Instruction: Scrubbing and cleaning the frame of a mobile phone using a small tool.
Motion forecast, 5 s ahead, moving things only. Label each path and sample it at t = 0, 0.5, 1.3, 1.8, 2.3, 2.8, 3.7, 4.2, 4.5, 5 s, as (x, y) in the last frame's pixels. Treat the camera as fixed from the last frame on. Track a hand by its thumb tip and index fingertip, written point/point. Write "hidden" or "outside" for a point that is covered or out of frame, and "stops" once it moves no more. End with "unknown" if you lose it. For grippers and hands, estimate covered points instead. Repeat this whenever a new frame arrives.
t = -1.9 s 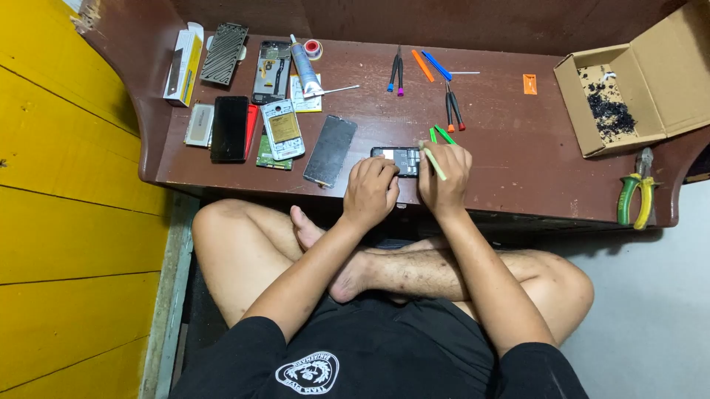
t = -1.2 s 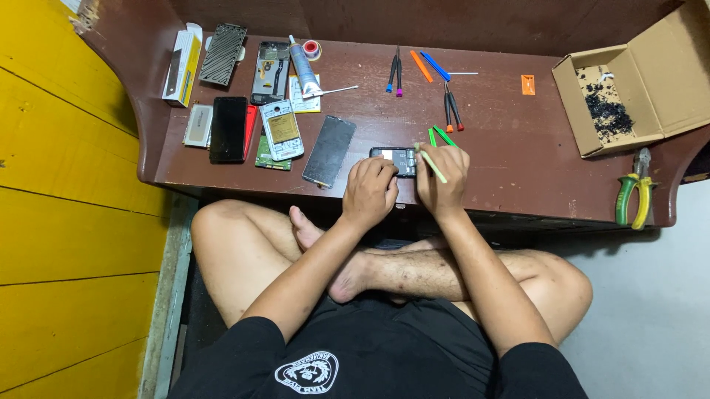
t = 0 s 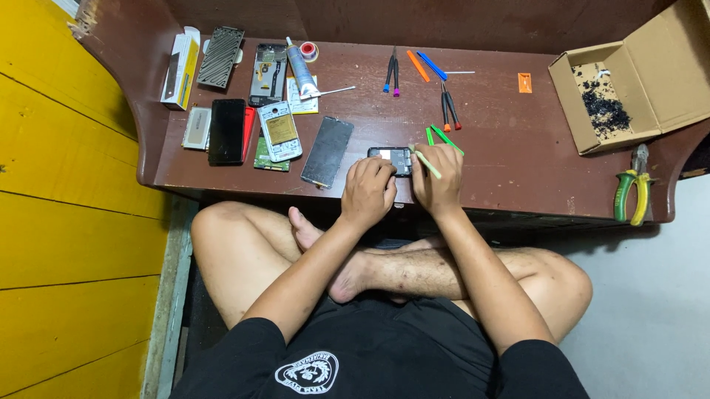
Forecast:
small pale green cleaning brush: (425, 162) (422, 169) (418, 171) (416, 172) (415, 174) (421, 170) (429, 158) (424, 161) stops
right hand: (411, 155)/(413, 149) (403, 165)/(406, 160) (406, 157)/(406, 148) (405, 160)/(404, 148) (400, 165)/(397, 157) (409, 157)/(409, 149) (413, 156)/(414, 158) (407, 160)/(409, 158) (408, 163)/(413, 169) (407, 164)/(410, 168)

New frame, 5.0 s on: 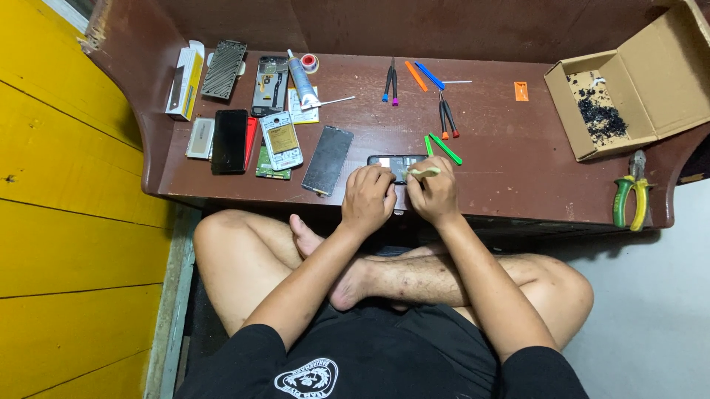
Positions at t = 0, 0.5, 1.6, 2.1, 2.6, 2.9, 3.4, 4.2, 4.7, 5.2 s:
right hand: (407, 172)/(410, 176) (408, 168)/(412, 175) (409, 169)/(412, 173) (406, 168)/(408, 158) (407, 168)/(409, 158) (407, 168)/(409, 158) (408, 171)/(412, 170) (409, 170)/(411, 169) (409, 170)/(414, 175) (410, 168)/(415, 175)

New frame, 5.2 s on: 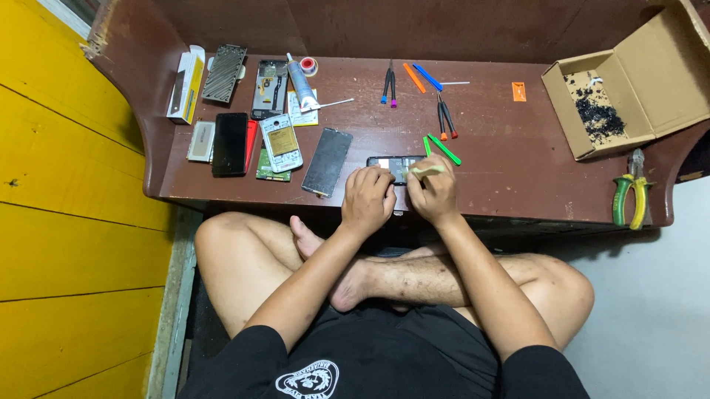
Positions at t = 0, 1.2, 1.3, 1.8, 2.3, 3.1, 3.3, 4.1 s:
right hand: (407, 170)/(413, 176) (405, 167)/(407, 161) (408, 171)/(410, 172) (408, 172)/(413, 177) (405, 172)/(412, 177) (407, 174)/(411, 177) (405, 171)/(410, 179) (409, 170)/(412, 170)

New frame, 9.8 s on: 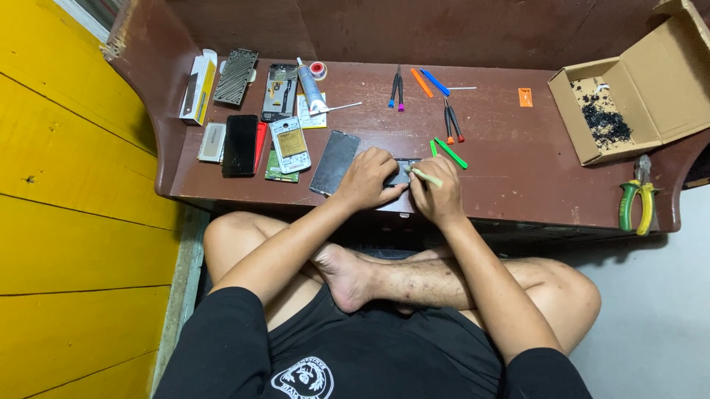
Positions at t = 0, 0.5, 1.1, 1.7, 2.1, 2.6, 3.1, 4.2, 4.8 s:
small pale green cleaning brush: (424, 176) (423, 178) (419, 184) (418, 184) (418, 183) (427, 178) (430, 166) (432, 172) (437, 170)

